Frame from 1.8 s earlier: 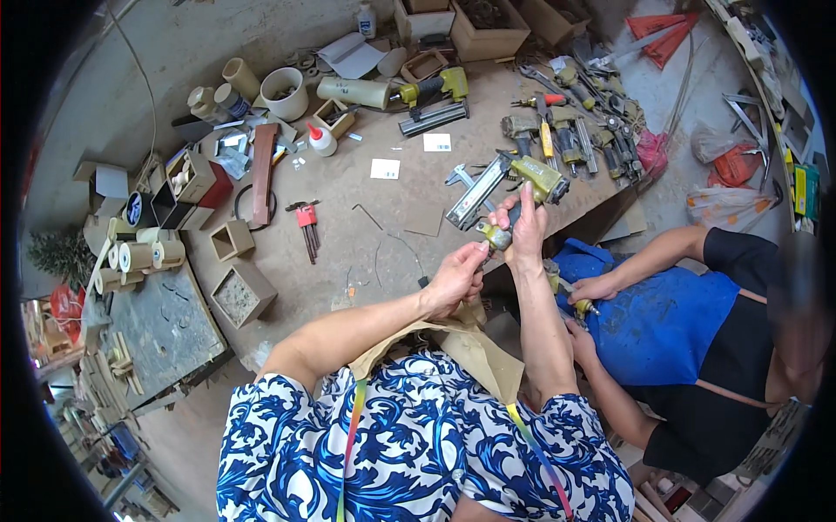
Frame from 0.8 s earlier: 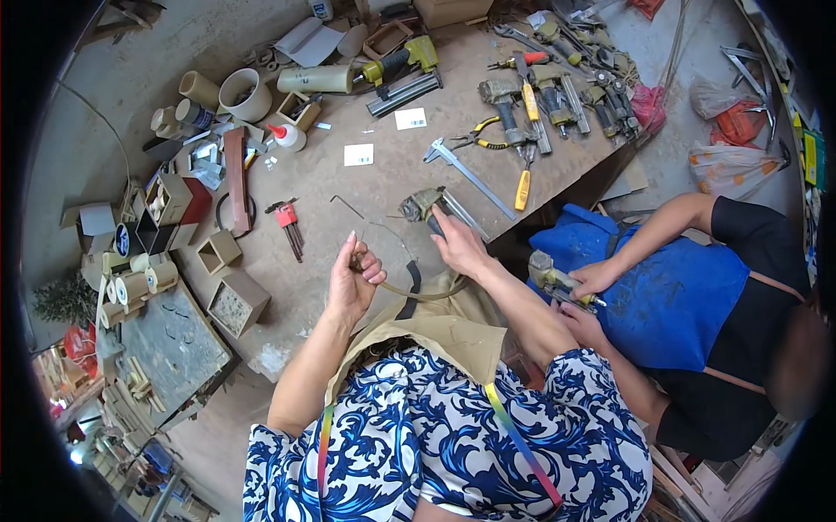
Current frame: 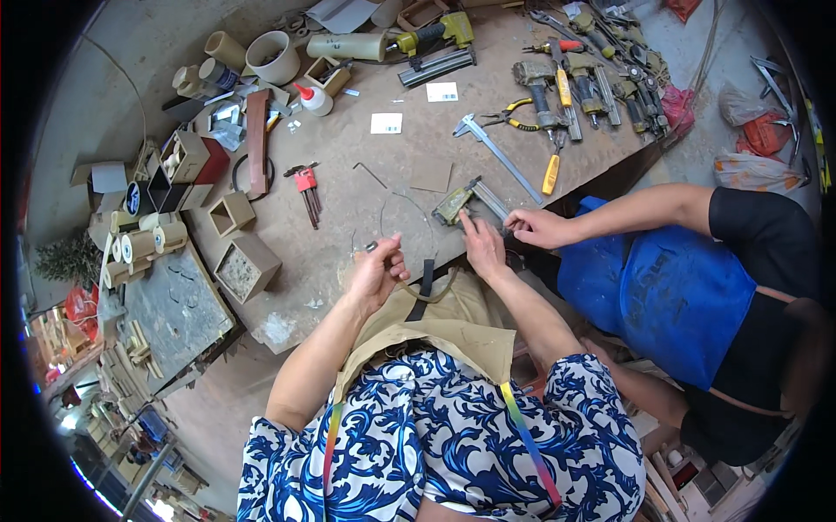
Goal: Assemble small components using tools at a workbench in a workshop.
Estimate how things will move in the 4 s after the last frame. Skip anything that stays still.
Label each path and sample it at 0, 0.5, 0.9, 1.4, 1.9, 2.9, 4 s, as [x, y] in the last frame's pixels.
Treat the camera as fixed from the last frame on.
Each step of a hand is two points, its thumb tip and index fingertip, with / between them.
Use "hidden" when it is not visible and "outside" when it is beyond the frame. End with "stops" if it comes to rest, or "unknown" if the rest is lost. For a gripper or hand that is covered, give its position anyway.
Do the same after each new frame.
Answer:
air hose with metal coupler: [383, 253] [426, 262] [435, 226] [443, 201] [473, 173] hidden hidden
small square fiberboard piece: [431, 174] [431, 174] [431, 174] [431, 174] [425, 181] [364, 219] [379, 235]
left hand: [400, 235]/[397, 251] [415, 205]/[419, 218] [391, 203]/[388, 209] [376, 207]/[373, 210] [430, 183]/[418, 181] [357, 219]/[352, 227] [366, 238]/[363, 245]
right hand: [478, 239]/[471, 211] [455, 252]/[457, 241] [456, 252]/[453, 248] [458, 227]/[459, 220] [492, 200]/[494, 191] [619, 119]/[619, 114] [543, 120]/[542, 115]

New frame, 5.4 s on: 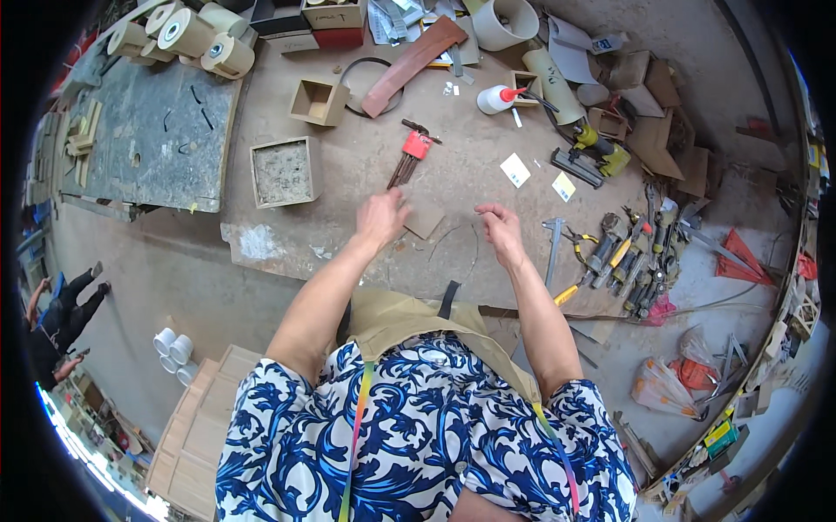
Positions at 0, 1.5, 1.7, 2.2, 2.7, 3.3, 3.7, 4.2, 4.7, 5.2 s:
hex key set in red holder: [413, 151] [430, 236] [432, 247] [443, 261] [436, 245] [437, 238] [444, 228] [449, 203] [562, 112] hidden
single dark hex key: [477, 235] [486, 230] [482, 232] [479, 225] [470, 212] [474, 208] hidden hidden hidden hidden
left hand: [418, 205]/[408, 194] [438, 243]/[436, 199] [445, 253]/[441, 214] [455, 250]/[454, 233] [445, 230]/[449, 222] [451, 230]/[448, 217] [452, 219]/[452, 206] [458, 186]/[454, 179] [563, 83]/[545, 74] [700, 8]/outside
right hand: [490, 215]/[482, 210] [526, 222]/[512, 212] [516, 216]/[505, 209] [504, 211]/[497, 205] [489, 224]/[478, 207] [498, 219]/[494, 202] [477, 231]/[478, 208] [469, 214]/[492, 180] [532, 179]/[517, 174] unknown

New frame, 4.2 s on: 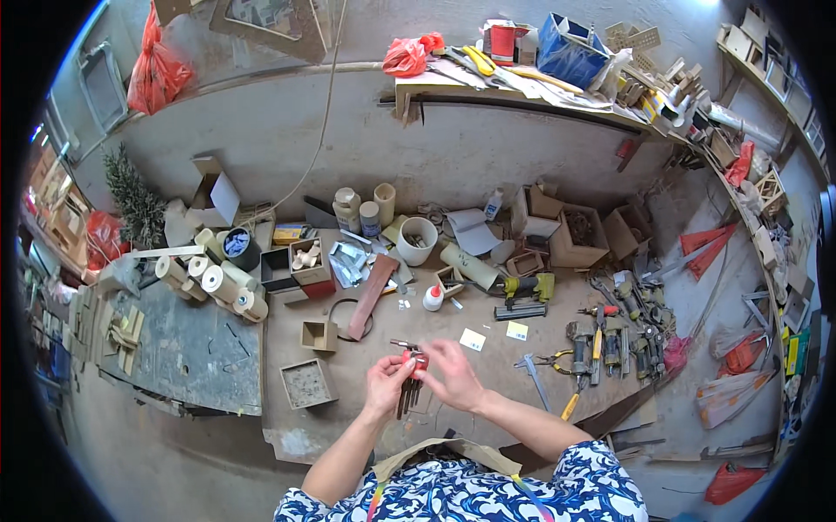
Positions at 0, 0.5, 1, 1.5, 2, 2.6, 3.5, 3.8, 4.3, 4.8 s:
hex key set in red holder: [413, 371] [423, 288] [469, 87] [456, 81] hidden hidden hidden hidden hidden hidden
small square fiberboard piece: hidden [413, 396] [413, 396] [413, 396] [413, 396] [416, 401] [395, 437] [434, 447] [467, 477] [425, 457]
yellow-handled needle-nose pliers: [553, 361] [553, 361] [553, 361] [553, 361] [553, 361] [553, 361] [553, 361] [553, 361] [552, 353] [548, 444]
left hand: [417, 360]/[415, 358] [422, 275]/[418, 274] [438, 193]/[439, 190] [374, 364]/[377, 367] [382, 436]/[380, 437] [388, 463]/[378, 461] [385, 450]/[391, 451] [421, 458]/[427, 454] [460, 486]/[469, 458] [416, 473]/[409, 447]
right hand: [427, 373]/[432, 346] [435, 330]/[429, 333] [486, 106]/[479, 116] [466, 80]/[471, 85] [480, 198]/[489, 193] [435, 405]/[437, 391] [420, 446]/[423, 440] [532, 405]/[532, 403] [552, 359]/[552, 351] [530, 437]/[510, 435]

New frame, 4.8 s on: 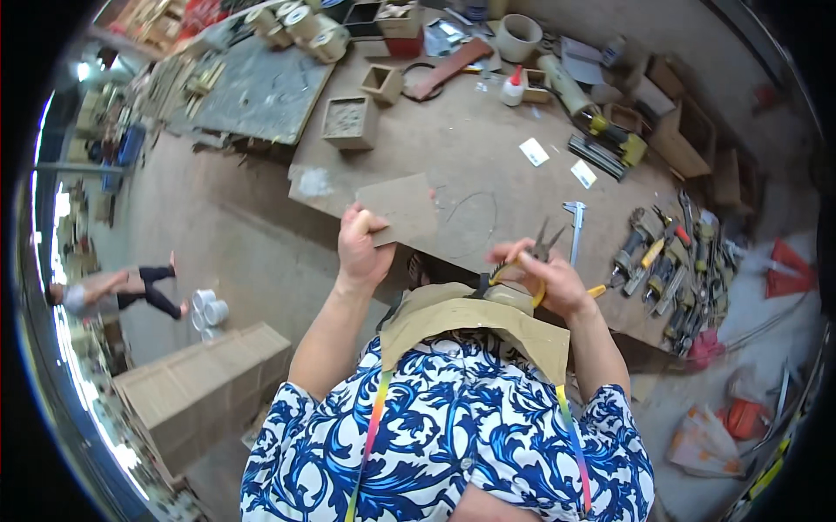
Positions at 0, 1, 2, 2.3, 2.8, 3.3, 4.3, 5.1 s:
small square fiberboard piece: [397, 209] [323, 265] [354, 263] [333, 258] [340, 260] [312, 275] [312, 267] [307, 267]
yellow-handled needle-nose pliers: [533, 261] [388, 254] [406, 280] [395, 282] [390, 268] [352, 278] [342, 275] [330, 267]
left hand: [379, 226]/[387, 193] [284, 253]/[330, 213] [316, 238]/[360, 222] [294, 242]/[337, 216] [302, 245]/[345, 215] [272, 271]/[309, 231] stops
right hand: [523, 256]/[504, 244] [450, 245]/[413, 212] [444, 278]/[445, 264] [442, 280]/[424, 246] [440, 268]/[424, 245] [410, 268]/[375, 232] [397, 269]/[373, 244] [398, 259]/[356, 229]

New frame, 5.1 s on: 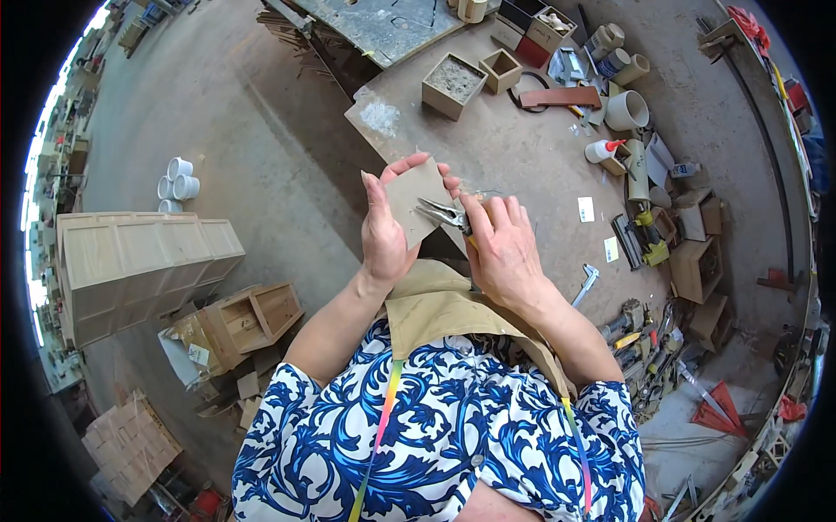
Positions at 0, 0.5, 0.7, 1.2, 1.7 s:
small square fiberboard piece: [418, 200] [378, 186] [394, 189] [410, 197] [405, 196]
yellow-handled needle-nose pliers: [456, 218] [491, 250] [443, 232] [437, 227] [418, 234]
left hand: [365, 175]/[431, 157] [326, 163]/[388, 137] [334, 174]/[403, 142] [353, 182]/[420, 156] [352, 180]/[411, 159]
right hand: [485, 241]/[473, 192] [475, 257]/[466, 212] [465, 251]/[455, 204] [459, 248]/[458, 222] [441, 251]/[444, 238]

